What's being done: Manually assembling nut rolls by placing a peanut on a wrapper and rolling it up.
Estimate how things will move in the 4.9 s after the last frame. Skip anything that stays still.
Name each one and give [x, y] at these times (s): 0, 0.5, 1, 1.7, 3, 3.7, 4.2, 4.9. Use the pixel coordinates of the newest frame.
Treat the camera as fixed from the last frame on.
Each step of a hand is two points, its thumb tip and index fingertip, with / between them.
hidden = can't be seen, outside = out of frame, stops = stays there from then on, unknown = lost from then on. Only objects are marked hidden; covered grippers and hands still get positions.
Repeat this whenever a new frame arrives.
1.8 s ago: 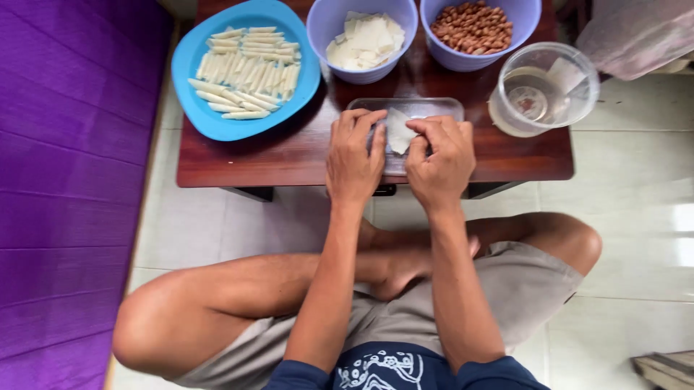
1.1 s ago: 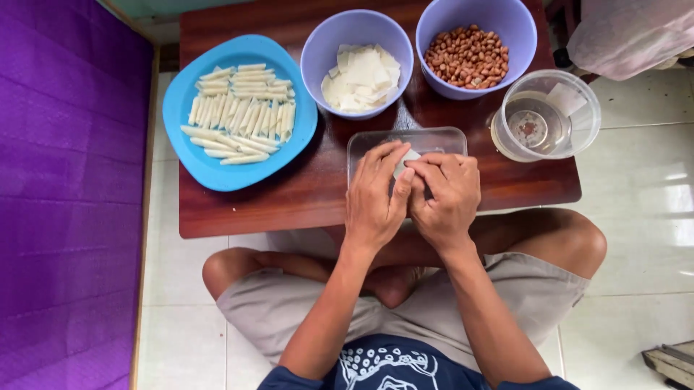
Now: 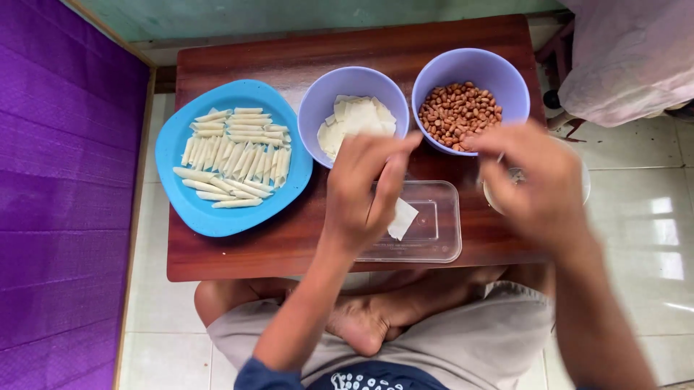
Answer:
left hand: [402, 161]/[418, 141] [442, 90]/[447, 81] [448, 92]/[452, 80] [446, 100]/[452, 84] [398, 226]/[395, 218] [365, 177]/[366, 160] [369, 170]/[369, 163] [381, 229]/[387, 220]
right hand: [486, 164]/[470, 142] [472, 107]/[462, 92] [475, 145]/[474, 135] [475, 125]/[478, 119] [417, 209]/[416, 211] [415, 201]/[418, 200] [433, 162]/[439, 165] [415, 220]/[416, 217]

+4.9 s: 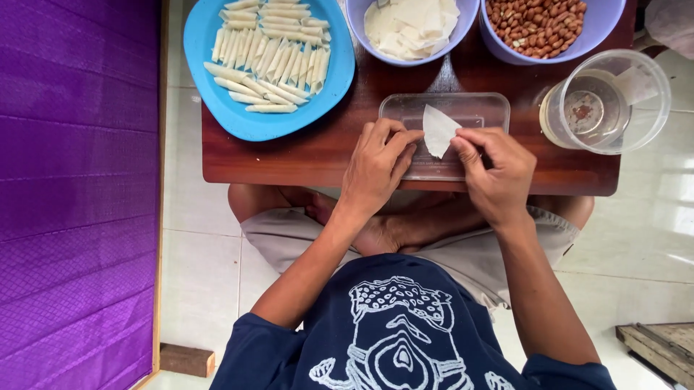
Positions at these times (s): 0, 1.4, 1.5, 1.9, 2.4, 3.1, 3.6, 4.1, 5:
white pastry wrapper: [438, 131] [426, 117] [426, 117] [425, 121] [422, 125] [422, 140] [423, 140] [424, 145] [423, 128]
left hand: [412, 146]/[420, 136] [425, 143]/[424, 142] [425, 142]/[423, 142] [424, 145]/[420, 145] [420, 146]/[416, 146] [420, 157]/[416, 157] [421, 157]/[417, 156] [422, 161]/[414, 159] [421, 148]/[417, 145]
right hand: [453, 138]/[454, 135] [432, 141]/[432, 138] [434, 139]/[432, 137] [431, 145]/[433, 141] [425, 150]/[428, 146] [426, 161]/[429, 154] [427, 162]/[429, 152] [427, 166]/[434, 154] [430, 152]/[431, 147]

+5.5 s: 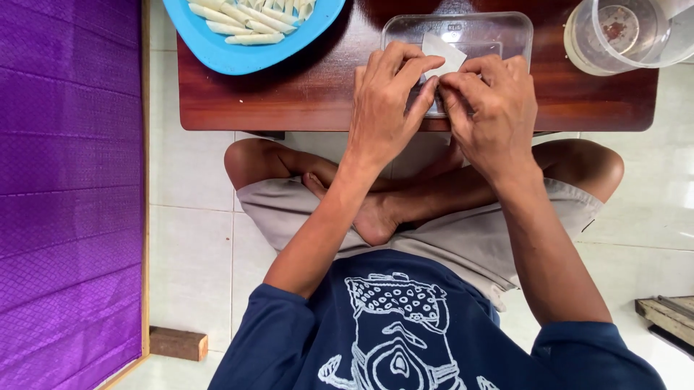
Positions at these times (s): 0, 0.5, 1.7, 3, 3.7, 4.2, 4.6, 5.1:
white pastry wrapper: [444, 57] [437, 60] [427, 57] [417, 58] [412, 53] [416, 53] [449, 56] [453, 57]
left hand: [433, 83]/[440, 61] [436, 98]/[445, 73] [429, 79]/[426, 82] [417, 83]/[416, 74] [416, 82]/[414, 70] [419, 80]/[414, 64] [443, 77]/[443, 61] [447, 74]/[446, 65]
right hand: [446, 85]/[443, 79] [446, 88]/[444, 84] [441, 83]/[441, 84] [438, 76]/[426, 69] [435, 69]/[422, 64] [428, 70]/[425, 63] [455, 69]/[458, 66] [464, 70]/[457, 61]

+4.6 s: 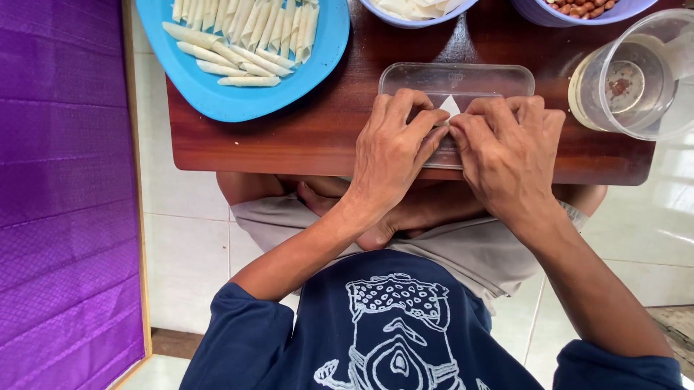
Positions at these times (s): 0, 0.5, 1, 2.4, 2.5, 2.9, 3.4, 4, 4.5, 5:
white pastry wrapper: [449, 109] [453, 110] [452, 108] [419, 122] [413, 130] [399, 123] [389, 122] [404, 145] [499, 81] [418, 98]
left hand: [442, 130]/[443, 116] [446, 127]/[446, 120] [446, 123]/[444, 113] [416, 136]/[402, 120] [407, 142]/[398, 115] [392, 142]/[393, 123] [390, 141]/[375, 138] [412, 164]/[414, 140] [417, 122]/[423, 103] [376, 144]/[380, 136]
right hand: [454, 121]/[457, 119] [463, 122]/[457, 114] [461, 122]/[455, 112] [424, 125]/[414, 132] [417, 129]/[408, 142] [411, 129]/[408, 132] [409, 136]/[399, 122] [413, 150]/[404, 152] [503, 86]/[490, 78] [424, 104]/[413, 98]

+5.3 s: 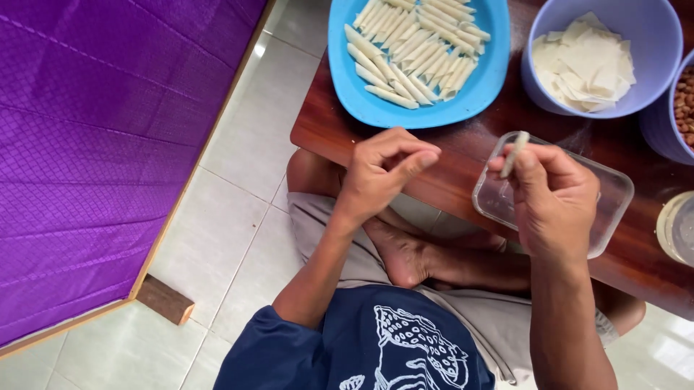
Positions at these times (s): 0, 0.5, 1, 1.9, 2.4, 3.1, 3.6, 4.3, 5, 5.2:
white pastry wrapper: [514, 155] [440, 69] hidden hidden hidden hidden hidden hidden hidden hidden
clear rectangular plastic lid: [554, 195] [554, 195] [554, 195] [554, 195] [543, 186] [554, 195] [562, 182] [559, 204] [570, 210] [572, 202]
left hand: [433, 161]/[437, 155] [368, 55]/[372, 46] [357, 44]/[369, 17] [361, 35]/[364, 16] [509, 169]/[535, 143] [515, 186]/[528, 137] [519, 197]/[532, 165] [520, 202]/[527, 170] [513, 191]/[543, 170] [519, 171]/[539, 156]
right hand: [525, 156]/[512, 152] [448, 76]/[448, 67] [392, 43]/[393, 42] [424, 58]/[424, 58] [574, 187]/[589, 160] [536, 205]/[580, 170] [505, 199]/[524, 179] [489, 222]/[504, 204] [550, 220]/[556, 208] [543, 203]/[546, 186]

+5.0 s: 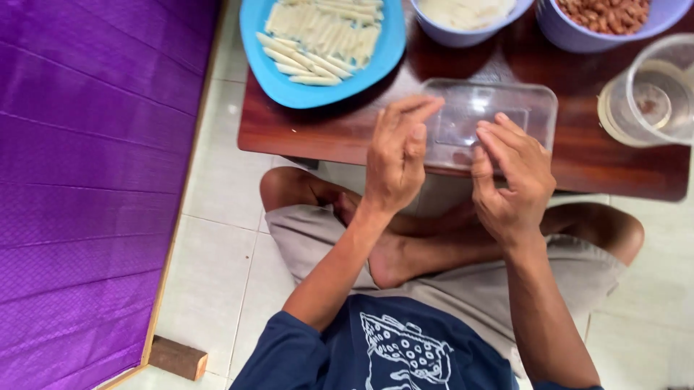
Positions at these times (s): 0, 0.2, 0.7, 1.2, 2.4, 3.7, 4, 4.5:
clear rectangular plastic lid: [486, 128] [488, 121] [470, 115] stops
left hand: [420, 128]/[444, 99] [418, 107]/[437, 88] [395, 104]/[385, 136] [414, 104]/[414, 109] [398, 109]/[426, 104] outside outside outside
right hand: [475, 146]/[475, 132] [468, 134]/[462, 116] [442, 125]/[426, 111] [469, 113]/[453, 100] [515, 89]/[509, 64] outside outside outside

